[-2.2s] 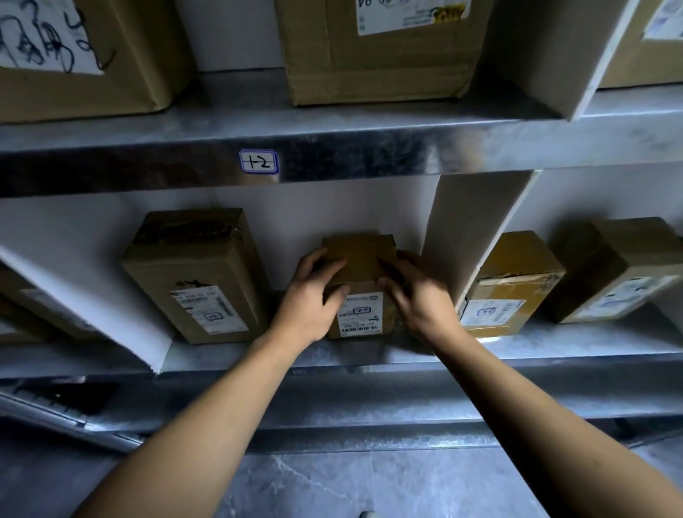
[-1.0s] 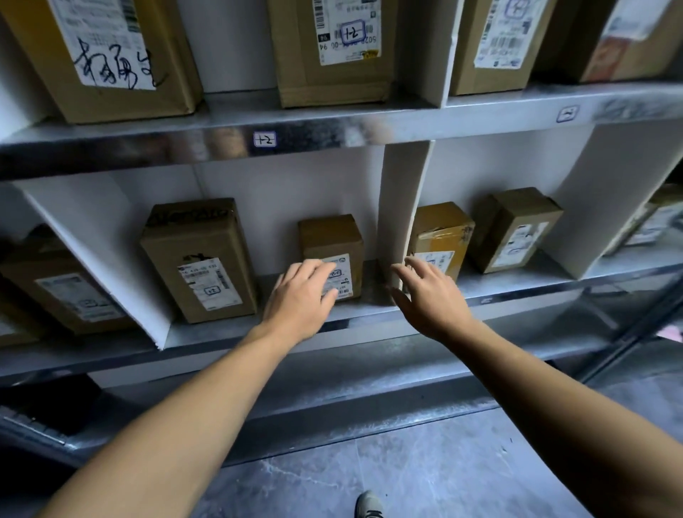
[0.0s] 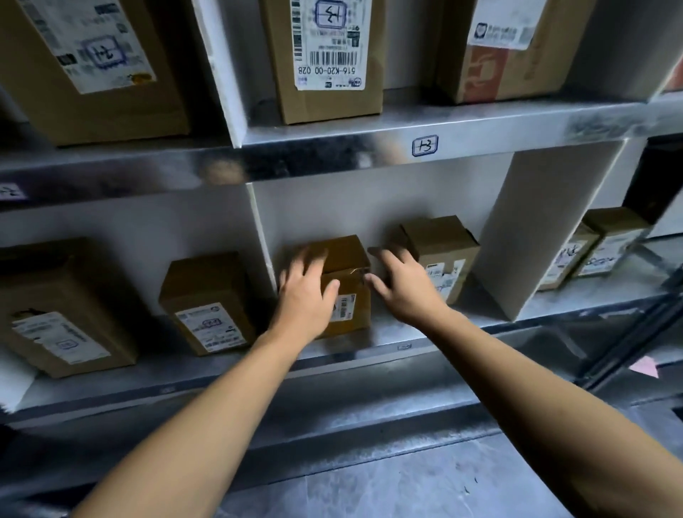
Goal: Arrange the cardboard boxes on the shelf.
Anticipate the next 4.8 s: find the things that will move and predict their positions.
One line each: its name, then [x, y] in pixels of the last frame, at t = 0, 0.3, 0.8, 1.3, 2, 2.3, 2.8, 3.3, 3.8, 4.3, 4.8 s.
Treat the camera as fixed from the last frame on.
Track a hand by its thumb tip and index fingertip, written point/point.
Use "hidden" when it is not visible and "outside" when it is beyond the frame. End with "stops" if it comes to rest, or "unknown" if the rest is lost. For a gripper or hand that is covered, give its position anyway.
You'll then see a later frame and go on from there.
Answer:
left hand: [335, 275]/[322, 246] [332, 275]/[314, 249] [331, 273]/[316, 255] [334, 274]/[319, 259] [334, 273]/[322, 247] [354, 275]/[348, 245] [427, 258]/[419, 226] [436, 254]/[425, 231] [452, 257]/[437, 235] stops
right hand: [367, 274]/[372, 248] [355, 265]/[357, 242] [354, 267]/[355, 251] [360, 266]/[358, 248] [369, 269]/[370, 251] [401, 276]/[405, 254] [462, 264]/[470, 244] [462, 253]/[455, 231] [475, 253]/[469, 234] stops

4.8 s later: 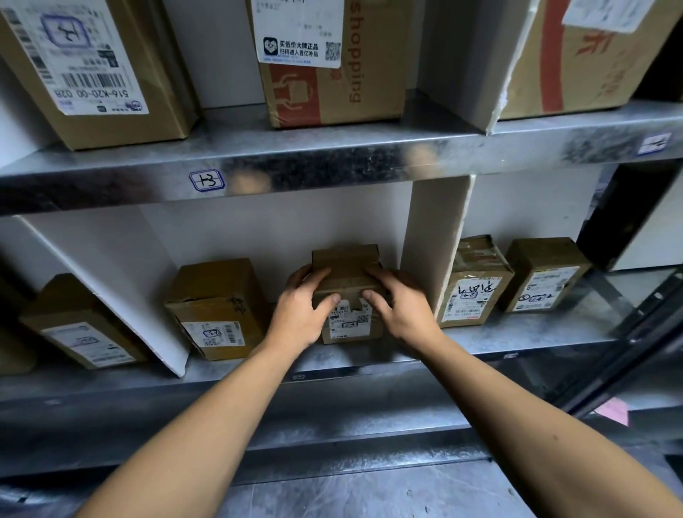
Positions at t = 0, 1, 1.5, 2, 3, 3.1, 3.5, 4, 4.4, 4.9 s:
worn taped box with handwritten label: [475, 281] [475, 281] [475, 281] [469, 279] [448, 282] stops
small brown box with scribbled label: [544, 274] [544, 274] [544, 274] [544, 274] [543, 273] [556, 269] [549, 273] [557, 279] [573, 282] [576, 283]
left hand: [336, 295]/[327, 267] [453, 355]/[455, 314] [497, 279]/[484, 252] [470, 280]/[464, 258] [546, 259]/[536, 234] [560, 256]/[551, 228] [556, 265]/[549, 240] [566, 275]/[559, 254] [579, 279]/[573, 257] [578, 281]/[575, 257]
right hand: [366, 294]/[367, 269] [516, 362]/[522, 329] [538, 283]/[536, 256] [498, 277]/[486, 260] [565, 264]/[561, 243] [576, 266]/[572, 245] [579, 279]/[563, 258] [590, 277]/[581, 258] [603, 282]/[593, 263] [604, 281]/[594, 264]

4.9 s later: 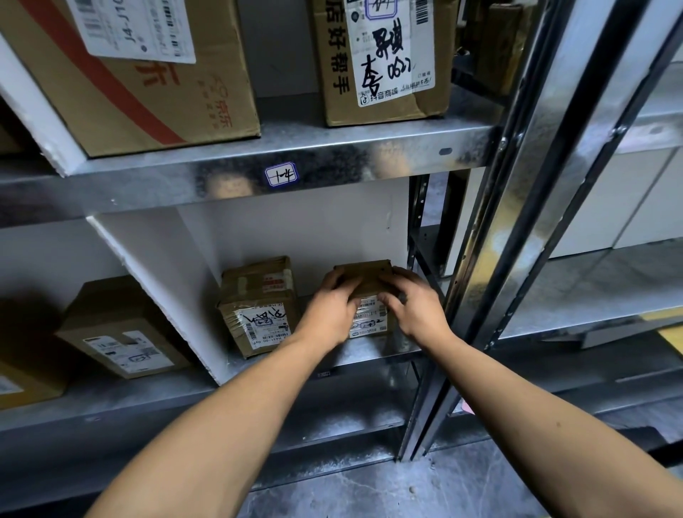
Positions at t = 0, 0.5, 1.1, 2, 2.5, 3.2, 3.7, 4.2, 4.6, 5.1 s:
worn taped box with handwritten label: [259, 305] [259, 305] [269, 306] [254, 300] [261, 308] [237, 321] stops
left hand: [358, 297]/[362, 272] [358, 298]/[361, 273] [255, 295]/[248, 270] [310, 289]/[305, 261] [289, 298]/[282, 274] [88, 125]/[51, 38] outside outside outside [286, 321]/[278, 284]
right hand: [383, 296]/[382, 278] [381, 296]/[381, 278] [294, 294]/[296, 273] [355, 299]/[342, 276] [355, 302]/[347, 273] [216, 125]/[230, 59] outside outside outside [330, 305]/[334, 276]

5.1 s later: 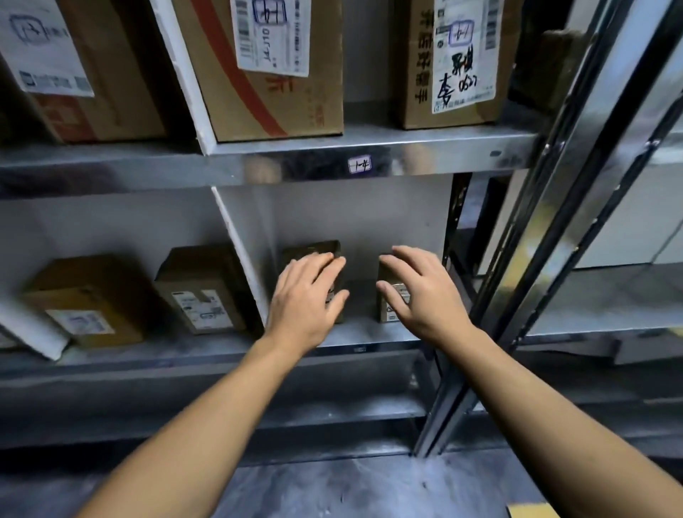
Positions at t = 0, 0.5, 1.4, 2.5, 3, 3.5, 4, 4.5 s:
orange-brown taped box: [87, 300] [87, 300] [87, 300] [85, 302] [75, 299] [52, 309] [52, 309] [75, 299]
worn taped box with handwritten label: [314, 272] [315, 278] [312, 288] stops
small brown box with scribbled label: [397, 294] [406, 287] [417, 288] stops
left hand: [344, 289]/[338, 260] [339, 294]/[333, 266] [198, 335]/[204, 300] [91, 293]/[98, 273] [91, 291]/[96, 265] [48, 324]/[51, 291] [23, 310]/[18, 276] [53, 292]/[61, 274]
right hand: [382, 279]/[386, 257] [391, 292]/[392, 278] [275, 317]/[287, 298] [170, 291]/[179, 276] [151, 290]/[171, 268] [126, 332]/[152, 305] [54, 316]/[71, 288] [83, 292]/[90, 278]

